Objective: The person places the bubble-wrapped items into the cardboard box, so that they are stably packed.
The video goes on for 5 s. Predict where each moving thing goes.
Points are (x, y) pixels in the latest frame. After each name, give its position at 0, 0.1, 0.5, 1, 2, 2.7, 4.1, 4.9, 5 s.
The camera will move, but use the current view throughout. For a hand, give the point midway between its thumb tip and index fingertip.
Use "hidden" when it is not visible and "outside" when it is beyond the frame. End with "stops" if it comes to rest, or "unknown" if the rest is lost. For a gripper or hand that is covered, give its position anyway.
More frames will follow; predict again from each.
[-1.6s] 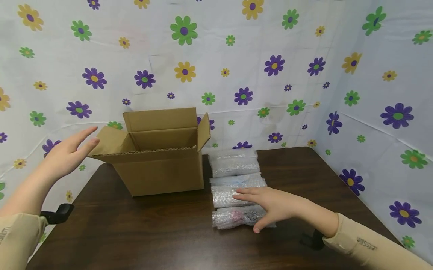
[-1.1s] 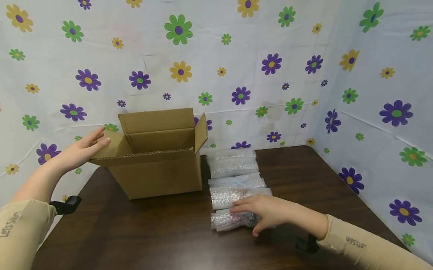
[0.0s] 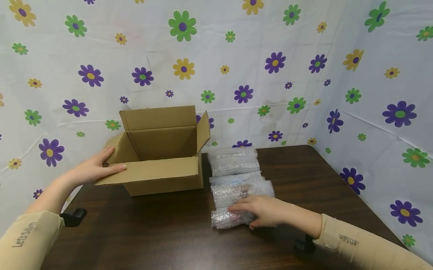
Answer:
bubble-wrapped pink item: (243, 218) (242, 217) (239, 210) (239, 198) (206, 165) (177, 149) (154, 148) (157, 150) (158, 151)
right hand: (239, 221) (239, 220) (236, 213) (235, 199) (203, 163) (174, 148) (147, 146) (151, 149) (151, 149)

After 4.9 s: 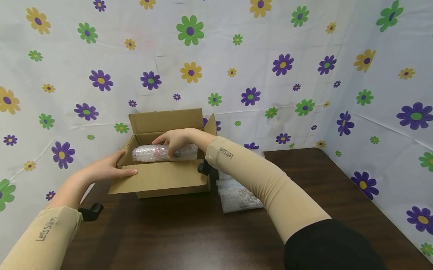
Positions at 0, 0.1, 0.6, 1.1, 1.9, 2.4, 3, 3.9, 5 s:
right hand: (159, 151) (159, 151) (159, 154) (157, 156) (178, 143) (224, 175) (247, 201) (248, 202) (248, 194)

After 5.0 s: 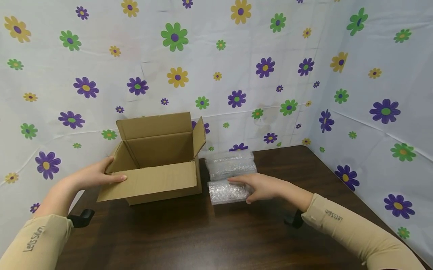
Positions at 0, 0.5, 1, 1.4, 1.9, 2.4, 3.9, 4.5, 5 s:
bubble-wrapped brown item: (240, 191) (240, 191) (236, 190) (236, 192) (236, 190) (235, 179) (160, 144) (157, 140) (156, 139)
right hand: (237, 192) (237, 192) (233, 193) (232, 195) (233, 191) (231, 178) (153, 143) (150, 138) (149, 138)

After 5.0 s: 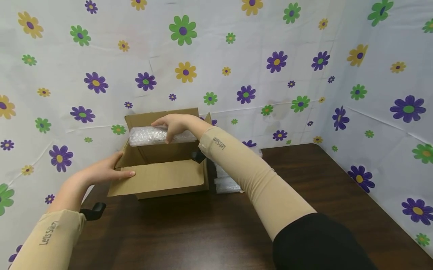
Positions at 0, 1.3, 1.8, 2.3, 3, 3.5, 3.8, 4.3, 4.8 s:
bubble-wrapped brown item: (163, 135) (168, 141) (172, 161) hidden hidden hidden hidden hidden hidden
right hand: (156, 134) (161, 140) (164, 138) (163, 135) (191, 140) (226, 152) (233, 166) (238, 177) (235, 181)

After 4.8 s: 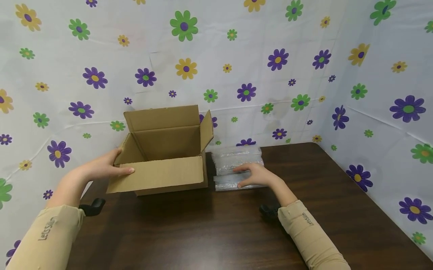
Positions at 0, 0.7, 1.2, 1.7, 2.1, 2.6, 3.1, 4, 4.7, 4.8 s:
bubble-wrapped light blue item: (242, 181) (241, 181) (242, 182) (241, 182) (242, 182) (243, 183) (245, 178) (248, 175) (246, 168) (244, 166)
right hand: (235, 179) (235, 183) (235, 186) (236, 187) (236, 186) (238, 186) (240, 183) (246, 180) (243, 172) (240, 170)

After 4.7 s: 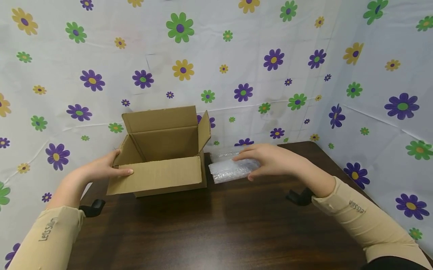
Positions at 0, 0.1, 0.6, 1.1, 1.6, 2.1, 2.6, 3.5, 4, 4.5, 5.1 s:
bubble-wrapped light blue item: (244, 167) (241, 166) (220, 154) (185, 140) (162, 134) (156, 135) (156, 139) (161, 152) (170, 160) stops
right hand: (240, 171) (237, 169) (219, 157) (186, 142) (161, 134) (150, 134) (148, 140) (152, 153) (149, 152) (150, 148) (174, 129)

